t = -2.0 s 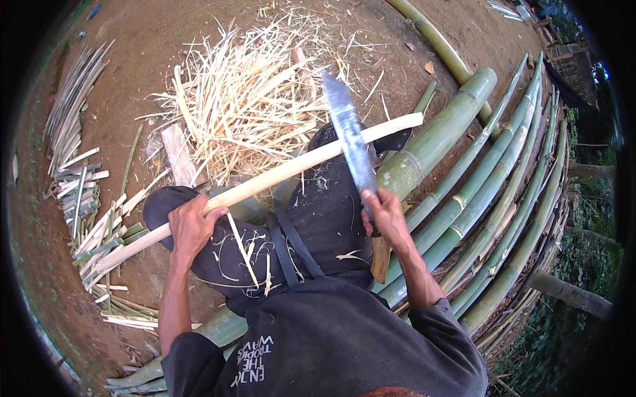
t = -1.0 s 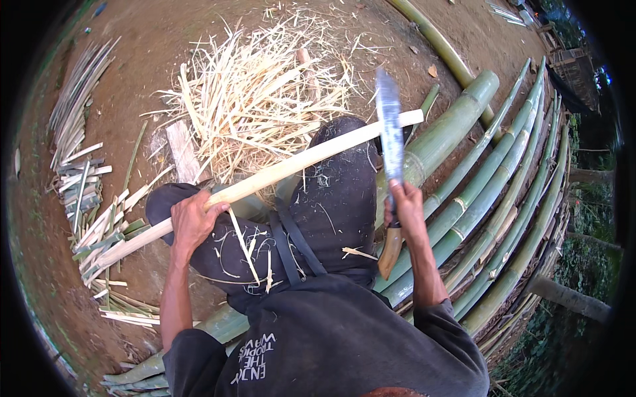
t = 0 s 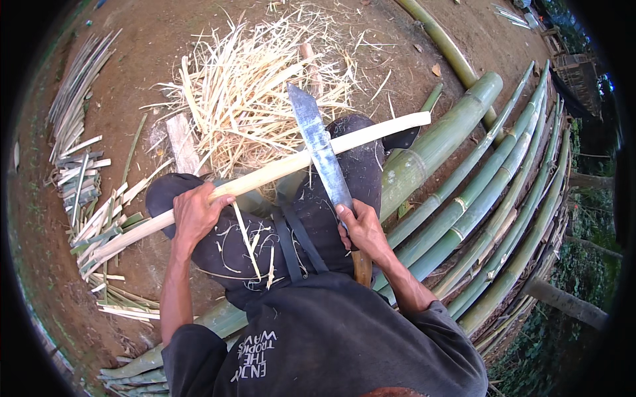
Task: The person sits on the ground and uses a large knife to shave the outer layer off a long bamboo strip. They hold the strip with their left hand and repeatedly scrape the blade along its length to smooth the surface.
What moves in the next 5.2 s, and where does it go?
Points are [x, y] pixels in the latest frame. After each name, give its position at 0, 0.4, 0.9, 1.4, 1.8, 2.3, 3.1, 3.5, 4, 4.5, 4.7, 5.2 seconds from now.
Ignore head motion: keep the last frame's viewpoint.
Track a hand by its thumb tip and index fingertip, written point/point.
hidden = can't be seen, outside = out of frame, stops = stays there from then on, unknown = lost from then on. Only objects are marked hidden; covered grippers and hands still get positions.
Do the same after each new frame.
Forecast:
large knife with wooden handle: [332, 179] [299, 192] [336, 178] [384, 161] [380, 162] [325, 179] [348, 171] [341, 172] [374, 162] [330, 176] [372, 164] [323, 178]
left hand: [232, 196]/[212, 198] [234, 195]/[214, 197] [233, 197]/[214, 196] [231, 199]/[215, 195] [231, 200]/[214, 197] [234, 198]/[216, 197] [241, 195]/[220, 196] [239, 196]/[220, 195] [241, 196]/[221, 198] [243, 196]/[223, 194] stops
right hand: [337, 206]/[339, 216] [314, 221]/[321, 231] [344, 203]/[344, 214] [382, 178]/[381, 191] [379, 181]/[378, 194] [337, 202]/[340, 214] [351, 193]/[351, 205] [344, 194]/[347, 207] [372, 182]/[372, 196] [336, 202]/[341, 213] [368, 186]/[367, 201] [329, 204]/[332, 215]

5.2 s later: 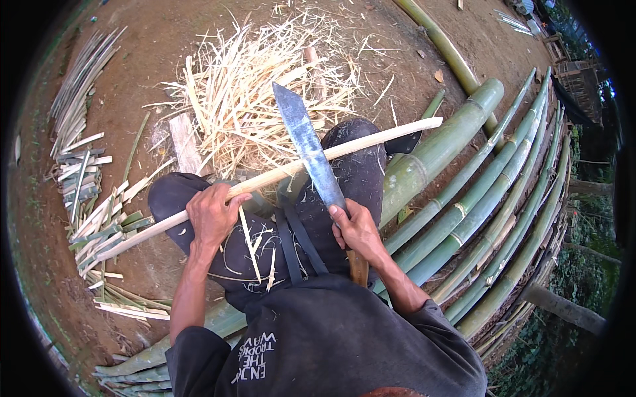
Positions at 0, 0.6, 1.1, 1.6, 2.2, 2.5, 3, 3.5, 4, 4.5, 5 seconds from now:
large knife with wooden handle: [325, 181] [353, 168] [394, 162] [414, 157] [352, 181] [376, 173] [305, 203] [367, 176] [390, 170] [313, 195] [277, 219]
long pale bamboo strip: [266, 178] [267, 178] [254, 185] [254, 184] [262, 181] [264, 181] [267, 180] [265, 182] [268, 181] [275, 175] [278, 175]
left hand: [249, 194]/[228, 196] [251, 194]/[231, 195] [230, 207]/[218, 184] [143, 237]/[137, 245] [147, 241]/[141, 249] [154, 238]/[147, 247] [156, 235]/[148, 244] [153, 237]/[145, 245] [159, 237]/[152, 246] [167, 230]/[157, 237] [177, 228]/[170, 229]
right hand: [331, 207]/[334, 218] [353, 191]/[352, 204] [394, 179]/[392, 188] [413, 167]/[411, 179] [353, 202]/[355, 214] [376, 190]/[376, 202] [320, 231]/[326, 238] [369, 195]/[369, 208] [387, 184]/[384, 198] [327, 221]/[331, 232] [300, 241]/[309, 250]

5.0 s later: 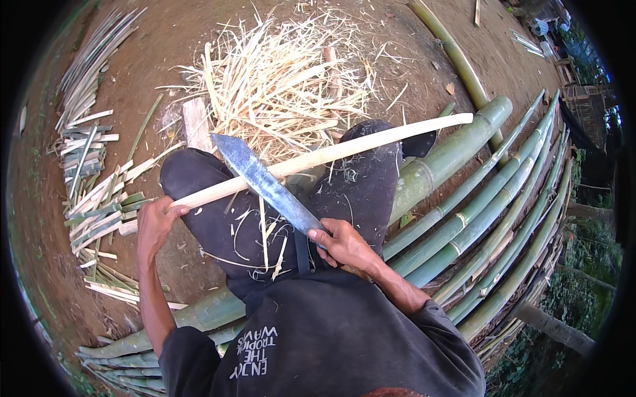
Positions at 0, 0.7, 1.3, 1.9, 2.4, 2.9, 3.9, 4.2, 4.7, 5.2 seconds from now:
large knife with wooden handle: [289, 208] [397, 165] [408, 166] [433, 155] [367, 174] [364, 175] [325, 185] [441, 163] [441, 179] [429, 176]
long pale bamboo strip: [292, 166] [293, 164] [296, 161] [303, 159] [303, 158] [298, 158] [291, 159] [295, 156] [304, 153] [284, 171]
left hand: [185, 208]/[176, 209] [187, 210]/[175, 214] [189, 207]/[175, 213] [170, 197]/[157, 215] [167, 193]/[151, 212] [159, 195]/[147, 213] [164, 196]/[151, 213] [169, 188]/[162, 184] [297, 159]/[293, 157] [264, 186]/[268, 159]
right hand: [311, 232]/[318, 242] [394, 179]/[391, 192] [402, 178]/[398, 189] [428, 164]/[424, 173] [369, 197]/[370, 208] [362, 198]/[361, 209] [335, 209]/[335, 220] [437, 171]/[432, 180] [435, 189]/[426, 197] [421, 190]/[412, 197]

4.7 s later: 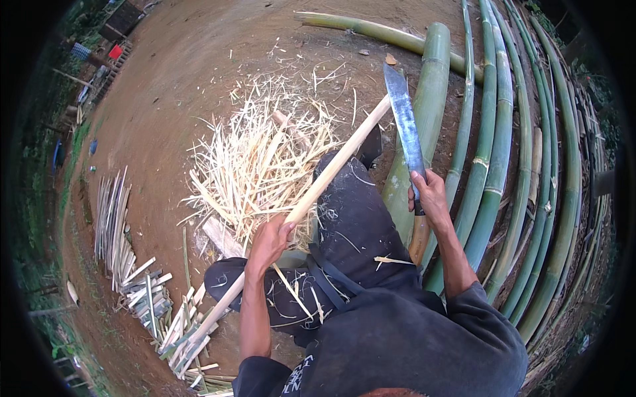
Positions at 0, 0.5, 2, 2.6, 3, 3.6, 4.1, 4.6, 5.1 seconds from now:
large knife with wooden handle: [413, 157] [401, 163] [393, 148] [394, 159] [392, 156] [376, 176] [374, 178] [383, 164] [376, 174]
long pale bamboo strip: [294, 217] [287, 240] [277, 256] [281, 255] stops
left hand: [291, 226]/[289, 226] [280, 259]/[270, 239] [266, 279]/[261, 274] stops
right hand: [414, 170]/[414, 181] [401, 181]/[400, 191] [398, 165]/[408, 173] [398, 171]/[406, 181] [395, 174]/[401, 184] [384, 191]/[391, 200] [378, 199]/[386, 208] [386, 179]/[392, 188] [388, 184]/[396, 192]

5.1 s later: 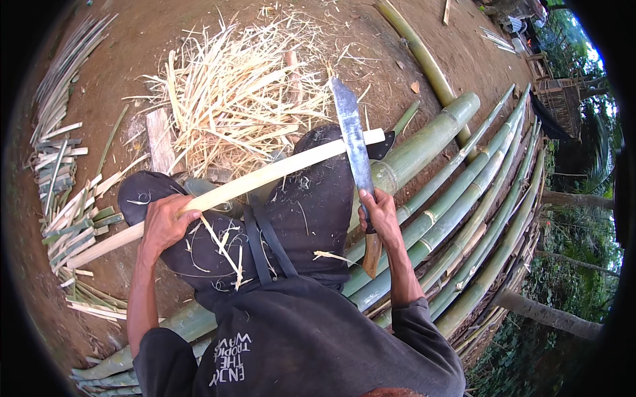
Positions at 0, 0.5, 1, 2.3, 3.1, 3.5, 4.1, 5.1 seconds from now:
large knife with wooden handle: [361, 171] [375, 169] [374, 168] [376, 168] [372, 166] [379, 164] [388, 164] [365, 165]
right hand: [366, 186]/[366, 197] [374, 181]/[372, 192] [373, 179]/[371, 191] [376, 180]/[375, 192] [372, 180]/[371, 192] [377, 177]/[376, 190] [379, 177]/[378, 188] [364, 183]/[363, 194]

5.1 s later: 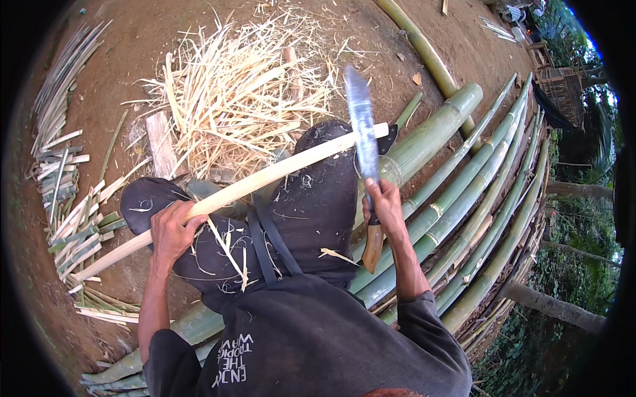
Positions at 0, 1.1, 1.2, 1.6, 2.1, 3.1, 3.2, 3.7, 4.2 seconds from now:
large knife with wooden handle: [369, 162] [362, 167] [336, 178] [309, 191] [383, 154] [370, 152] [380, 152] [344, 162] [384, 147]
long pale bamboo strip: [233, 193] [235, 187] [235, 188] [238, 184] [237, 186] [236, 184] [236, 184] [236, 183] [237, 179]
right hand: [368, 180]/[368, 191] [361, 186]/[358, 195] [345, 197]/[344, 208] [328, 207]/[330, 217] [380, 166]/[376, 177] [374, 167]/[368, 178] [376, 167]/[370, 177] [352, 180]/[350, 192] [380, 162]/[376, 173]

